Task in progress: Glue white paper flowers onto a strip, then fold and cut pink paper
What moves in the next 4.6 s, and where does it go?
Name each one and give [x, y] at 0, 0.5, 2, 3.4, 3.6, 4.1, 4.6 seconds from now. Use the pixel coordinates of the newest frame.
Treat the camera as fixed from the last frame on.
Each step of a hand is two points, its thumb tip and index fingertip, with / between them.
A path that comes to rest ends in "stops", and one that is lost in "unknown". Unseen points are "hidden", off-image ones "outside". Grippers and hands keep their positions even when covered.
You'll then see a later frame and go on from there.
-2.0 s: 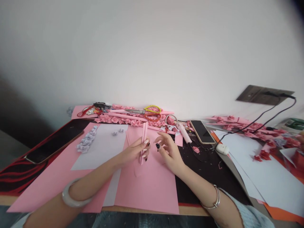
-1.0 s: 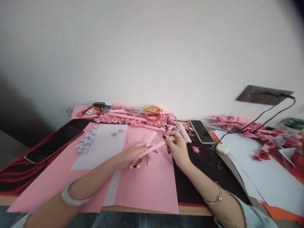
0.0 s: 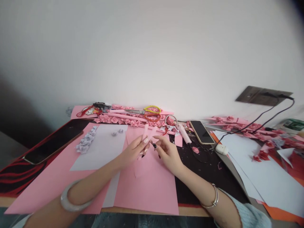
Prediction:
scissors with red and yellow handles: [147, 113] [147, 113] [146, 109] [164, 149] stops
folded pink paper strip: [144, 136] [149, 139] [138, 140] [140, 137] [142, 140] stops
folded pink paper strip: [150, 137] [151, 137] [139, 140] [141, 137] [142, 140] stops
left hand: [149, 139]/[148, 147] [154, 143]/[156, 145] [140, 135]/[135, 146] [139, 136]/[137, 145] [142, 139]/[138, 148] [143, 140]/[142, 147] [143, 140]/[142, 147]
right hand: [157, 146]/[154, 139] [149, 137]/[152, 141] [155, 112]/[154, 109] [166, 157]/[168, 151] [166, 157]/[168, 152] [165, 157]/[169, 153] [165, 157]/[172, 155]

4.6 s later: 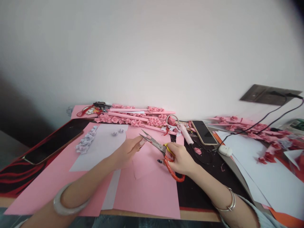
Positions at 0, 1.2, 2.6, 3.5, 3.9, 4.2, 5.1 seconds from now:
right hand: [166, 158]/[174, 156] [161, 162]/[165, 152] [161, 162]/[168, 158] [163, 159]/[168, 156] [162, 159]/[169, 158] [158, 160]/[169, 159] [163, 156]/[168, 153]

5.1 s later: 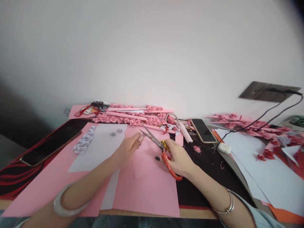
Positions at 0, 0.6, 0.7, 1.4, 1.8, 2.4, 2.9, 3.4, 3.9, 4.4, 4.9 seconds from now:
scissors with red and yellow handles: [163, 148] [161, 149] [161, 149] [162, 148] [162, 149] [162, 148] [169, 139] [161, 148] [161, 149] [161, 151] [168, 140]
folded pink paper strip: [141, 137] [142, 139] [142, 139] [142, 139] [142, 140] [142, 140] [140, 140] [142, 154] stops
left hand: [141, 137]/[137, 146] [143, 139]/[141, 147] [143, 139]/[141, 148] [142, 139]/[142, 147] [143, 141]/[142, 148] [143, 140]/[142, 147] [142, 137]/[140, 145] [141, 138]/[144, 143] unknown
right hand: [162, 155]/[167, 152] [162, 157]/[167, 154] [160, 158]/[168, 155] [162, 157]/[167, 155] [162, 158]/[166, 154] [163, 156]/[166, 152] [168, 148]/[170, 141] [162, 156]/[164, 150] [161, 158]/[164, 153] [158, 156]/[170, 156] [164, 147]/[171, 146]

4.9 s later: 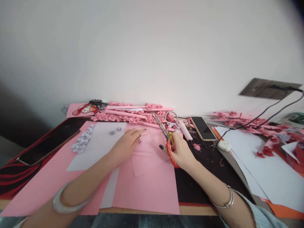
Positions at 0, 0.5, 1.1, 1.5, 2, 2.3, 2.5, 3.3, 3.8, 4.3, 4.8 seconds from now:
scissors with red and yellow handles: [168, 138] [169, 138] [169, 138] [167, 140] [161, 146] [161, 147] [161, 147] [161, 149] [164, 143] [167, 140] [171, 138]
folded pink paper strip: [139, 153] [139, 153] [140, 145] [137, 135] [138, 135] [138, 135] [139, 136] [141, 138] [135, 133] [131, 128] [142, 133]
left hand: [140, 137]/[146, 130] [145, 158]/[144, 155] [143, 145]/[146, 146] [139, 135]/[142, 136] [140, 137]/[141, 141] [140, 137]/[142, 140] [140, 137]/[143, 141] [141, 139]/[139, 145] [137, 133]/[138, 137] [134, 128]/[139, 126] [136, 130]/[136, 131]
right hand: [164, 145]/[171, 144] [165, 144]/[172, 144] [165, 144]/[172, 144] [165, 147]/[169, 145] [161, 156]/[165, 151] [160, 157]/[164, 152] [159, 157]/[164, 152] [157, 155]/[168, 155] [162, 151]/[167, 148] [166, 147]/[170, 146] [165, 145]/[169, 142]

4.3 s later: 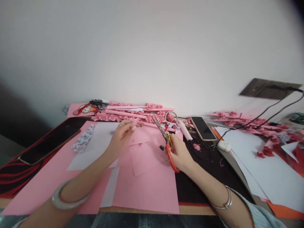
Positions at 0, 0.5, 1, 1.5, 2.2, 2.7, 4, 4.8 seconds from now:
scissors with red and yellow handles: [167, 140] [171, 138] [180, 136] [174, 144] [164, 148] stops
folded pink paper strip: [132, 128] [142, 132] [149, 138] [137, 145] [141, 142] stops
left hand: [135, 128]/[140, 126] [136, 130]/[137, 131] [145, 140]/[144, 142] [150, 148]/[151, 153] [140, 139]/[143, 147] [140, 143]/[146, 146] [141, 141]/[143, 147] [143, 140]/[140, 148]
right hand: [166, 147]/[170, 146] [165, 145]/[169, 142] [170, 139]/[175, 139] [161, 148]/[165, 146] [163, 154]/[166, 145] [161, 155]/[166, 147] [165, 156]/[167, 148] [163, 156]/[171, 155]

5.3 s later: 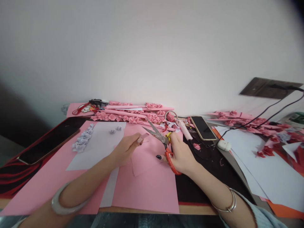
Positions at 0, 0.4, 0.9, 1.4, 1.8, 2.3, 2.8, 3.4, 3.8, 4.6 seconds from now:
scissors with red and yellow handles: [166, 142] [163, 146] [162, 146] [163, 146] [163, 146] [163, 148] [168, 142] stops
folded pink paper strip: [142, 137] [141, 139] [141, 139] [141, 139] [141, 139] [142, 139] [141, 136] [142, 153] stops
left hand: [140, 138]/[137, 147] [140, 138]/[139, 147] [141, 139]/[141, 147] [141, 138]/[140, 147] [141, 138]/[141, 146] [141, 138]/[139, 147] [141, 137]/[142, 144] [138, 141]/[141, 140] stops
right hand: [163, 152]/[168, 145] [162, 155]/[166, 148] [161, 155]/[167, 149] [162, 155]/[167, 149] [161, 155]/[167, 150] [161, 155]/[169, 152] [165, 147]/[176, 149] stops

